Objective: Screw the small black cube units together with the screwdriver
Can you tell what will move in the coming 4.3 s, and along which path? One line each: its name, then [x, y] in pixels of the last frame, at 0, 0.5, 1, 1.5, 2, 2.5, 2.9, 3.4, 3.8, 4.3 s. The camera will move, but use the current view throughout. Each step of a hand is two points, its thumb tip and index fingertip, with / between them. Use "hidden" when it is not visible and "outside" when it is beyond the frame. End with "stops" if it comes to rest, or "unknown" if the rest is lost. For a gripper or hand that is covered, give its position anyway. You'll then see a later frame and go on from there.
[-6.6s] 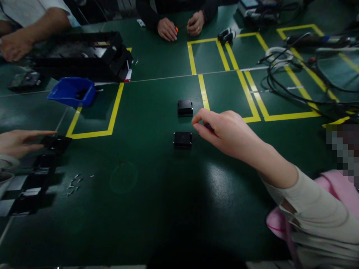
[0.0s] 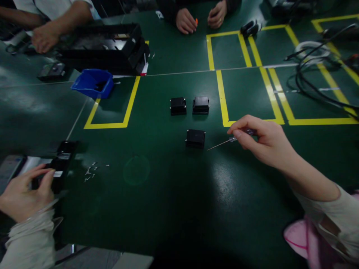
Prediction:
small screwdriver with purple handle: [232, 139] [233, 139] [234, 128] [227, 124] [224, 124] [220, 124] [219, 125] [233, 133] stops
right hand: [233, 133]/[230, 136] [233, 132]/[230, 135] [237, 125]/[236, 126] [225, 119]/[228, 123] [221, 118]/[224, 123] [215, 118]/[219, 121] [216, 123]/[216, 122] [234, 128]/[234, 131] [235, 126]/[238, 132] [238, 126]/[238, 127]

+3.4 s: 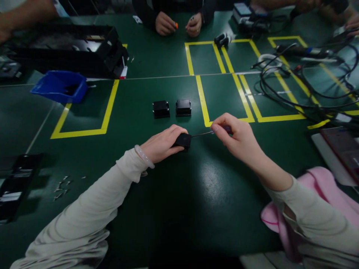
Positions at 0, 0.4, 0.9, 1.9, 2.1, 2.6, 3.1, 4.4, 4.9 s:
left hand: [184, 148]/[188, 137] [187, 149]/[189, 135] [194, 148]/[187, 135] [192, 150]/[188, 137] stops

